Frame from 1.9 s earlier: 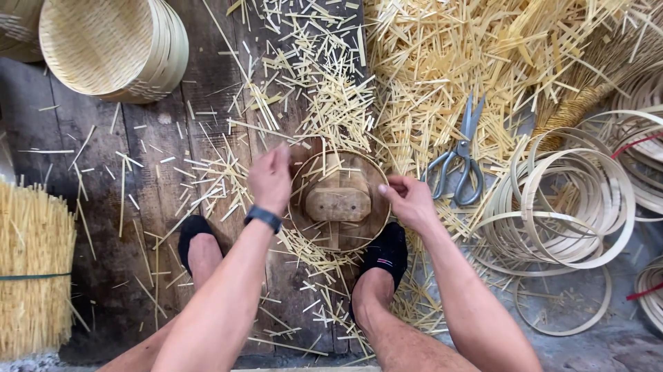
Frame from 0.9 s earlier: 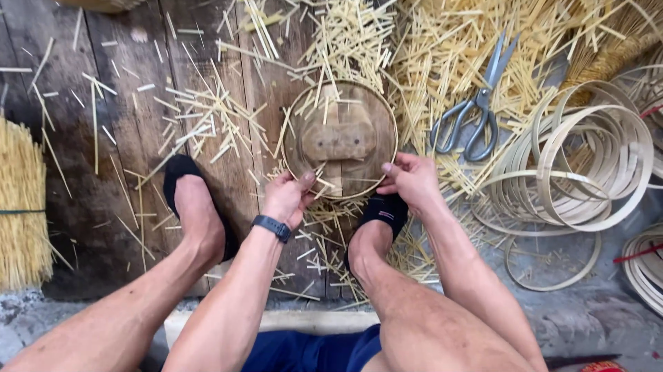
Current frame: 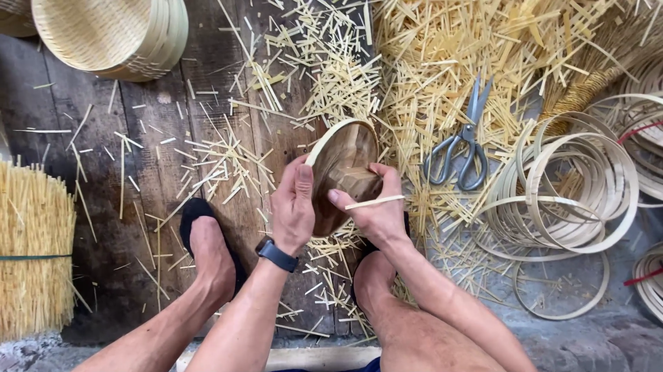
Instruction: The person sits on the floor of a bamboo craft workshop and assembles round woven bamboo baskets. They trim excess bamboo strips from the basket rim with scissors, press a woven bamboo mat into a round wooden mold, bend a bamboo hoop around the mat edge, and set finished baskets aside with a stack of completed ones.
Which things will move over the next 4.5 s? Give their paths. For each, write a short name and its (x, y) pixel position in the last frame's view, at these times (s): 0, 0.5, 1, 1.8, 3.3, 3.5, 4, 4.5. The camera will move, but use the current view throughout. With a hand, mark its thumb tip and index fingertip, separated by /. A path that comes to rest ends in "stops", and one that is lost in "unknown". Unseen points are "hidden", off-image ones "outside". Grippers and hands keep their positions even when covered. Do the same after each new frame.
round wooden mold: (347, 178) (411, 160) (429, 173) (404, 167) (185, 315) (185, 315) (185, 315) hidden
round woven bamboo basket: (329, 165) (289, 159) (295, 167) (39, 14) (23, 43) stops
square woven bamboo mat: hidden hidden hidden hidden outside outside (117, 124) (300, 194)
left hand: (303, 174)/(311, 163) (244, 188)/(258, 181) (263, 218)/(282, 205) (91, 88)/(103, 75) outside outside (144, 276)/(144, 256) (250, 201)/(242, 191)
right hand: (334, 193)/(376, 166) (416, 171)/(451, 146) (415, 180)/(451, 151) (411, 185)/(446, 154) (514, 193)/(505, 190) (629, 153)/(612, 155) (452, 188)/(392, 187) (347, 208)/(357, 189)

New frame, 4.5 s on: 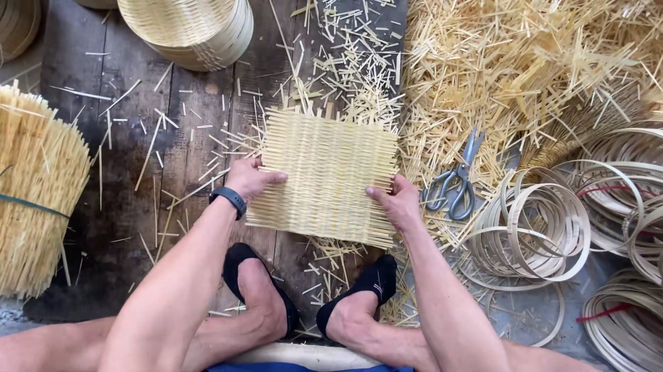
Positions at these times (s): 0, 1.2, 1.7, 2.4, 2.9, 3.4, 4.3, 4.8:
square woven bamboo mat: (325, 178) (341, 176) stops
thin bamboo hoop: hidden (517, 164) (400, 313) (402, 217) (377, 203) (344, 173) (343, 180) (340, 179)
left hand: (284, 174)/(276, 166) (404, 165)/(414, 153) (390, 171)/(385, 223) (345, 153)/(346, 175) (319, 149)/(318, 168) (298, 165)/(293, 154) (297, 176)/(292, 173) (298, 175)/(291, 171)
right hand: (368, 192)/(375, 180) (454, 210)/(455, 208) (388, 235)/(391, 222) (497, 195)/(474, 214) (462, 176)/(453, 203) (395, 177)/(399, 168) (389, 175)/(395, 168) (388, 178)/(393, 172)

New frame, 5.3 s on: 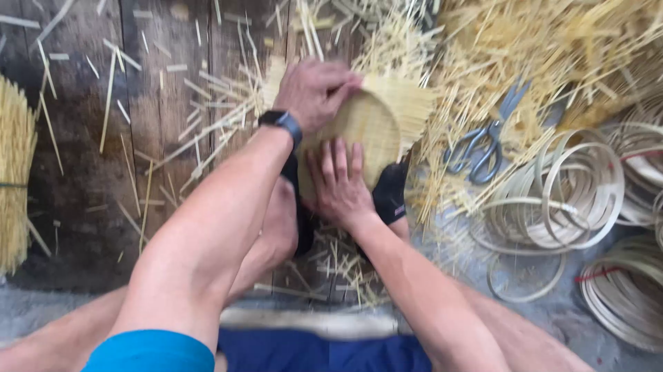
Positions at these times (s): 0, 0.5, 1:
left hand: (355, 89)/(356, 82) (366, 75)/(366, 70) (356, 82)/(349, 92)
right hand: (305, 196)/(310, 151) (316, 175)/(316, 138) (367, 100)/(369, 88)

